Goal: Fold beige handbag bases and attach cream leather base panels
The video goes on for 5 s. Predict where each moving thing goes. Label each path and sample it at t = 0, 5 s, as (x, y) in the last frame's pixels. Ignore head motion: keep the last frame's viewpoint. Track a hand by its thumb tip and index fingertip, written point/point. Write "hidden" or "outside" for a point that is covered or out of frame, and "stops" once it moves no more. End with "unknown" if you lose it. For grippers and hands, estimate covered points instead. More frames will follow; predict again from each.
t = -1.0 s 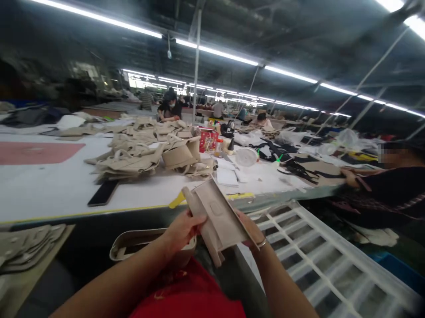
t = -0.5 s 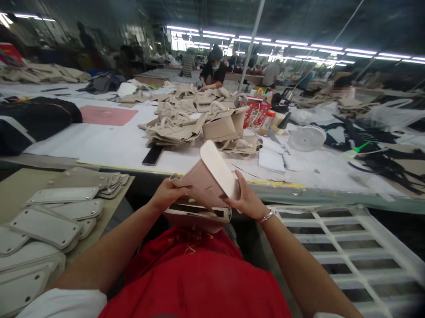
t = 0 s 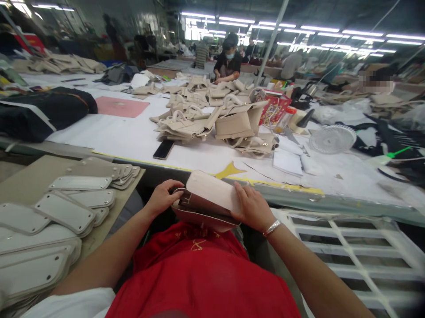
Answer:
beige bag insert with cream base: (211, 194) (206, 207)
left hand: (182, 191)/(183, 187) (173, 198)/(172, 204)
right hand: (233, 209)/(234, 182) (248, 193)/(247, 209)

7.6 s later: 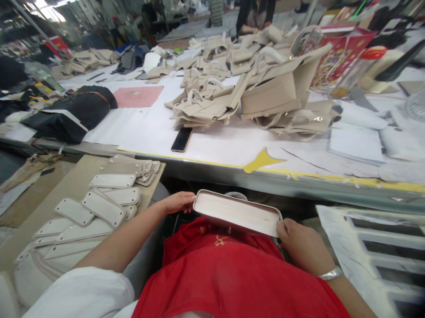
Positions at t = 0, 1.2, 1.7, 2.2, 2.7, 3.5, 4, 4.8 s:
beige bag insert with cream base: (237, 213) (222, 209) (220, 209) (220, 208) (233, 212) (240, 216) (240, 219) (232, 214)
beige handbag shell with handles: (237, 202) (231, 200) (230, 200) (230, 199) (232, 225) (237, 230) (239, 233) (230, 223)
left hand: (197, 197)/(194, 204) (257, 243)/(267, 231) (257, 246)/(266, 230) (259, 249)/(269, 229) (199, 198)/(192, 201) (242, 205)/(251, 199) (244, 211)/(249, 212) (227, 205)/(233, 206)
right hand: (284, 233)/(282, 233) (279, 220)/(280, 234) (279, 222)/(282, 226) (269, 220)/(280, 228) (268, 221)/(280, 230) (268, 212)/(264, 206) (267, 217)/(263, 214) (244, 205)/(253, 204)

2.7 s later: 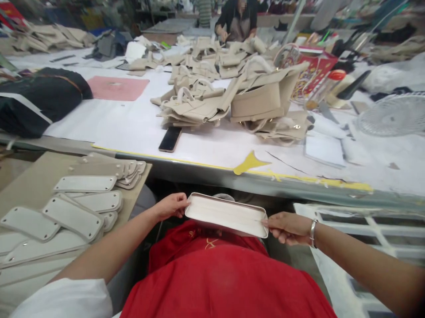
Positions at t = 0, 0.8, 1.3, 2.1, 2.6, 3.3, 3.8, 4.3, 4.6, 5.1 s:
beige bag insert with cream base: (226, 215) (233, 218) (233, 221) (226, 216) (222, 215) (232, 220) (223, 218) (224, 215) stops
beige handbag shell with handles: (226, 228) (231, 232) (233, 235) (224, 226) (221, 225) (231, 236) (224, 208) stops
left hand: (191, 201)/(184, 204) (236, 207)/(244, 200) (238, 213)/(242, 214) (221, 208)/(227, 209) (195, 201)/(204, 201) (222, 220)/(225, 215) (229, 242)/(235, 235) (230, 239)/(235, 232) (233, 234)/(232, 233) (232, 226)/(228, 229)
right hand: (259, 221)/(270, 229) (259, 213)/(255, 207) (258, 217)/(254, 215) (237, 207)/(245, 205) (206, 201)/(214, 198) (255, 214)/(258, 216) (256, 246)/(254, 245) (255, 240)/(254, 243) (254, 236)/(256, 241) (255, 235)/(264, 229)

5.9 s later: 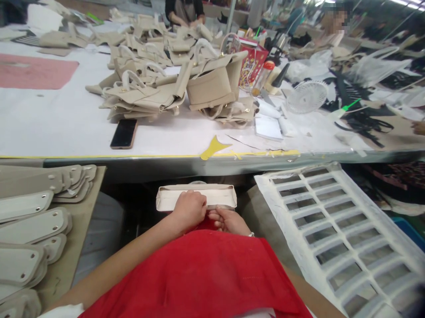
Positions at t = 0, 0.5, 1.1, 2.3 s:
left hand: (204, 204)/(202, 209) (189, 202)/(186, 205) (178, 203)/(175, 207) (164, 200)/(166, 200)
right hand: (216, 206)/(212, 211) (205, 204)/(200, 212) (190, 205)/(183, 211) unknown

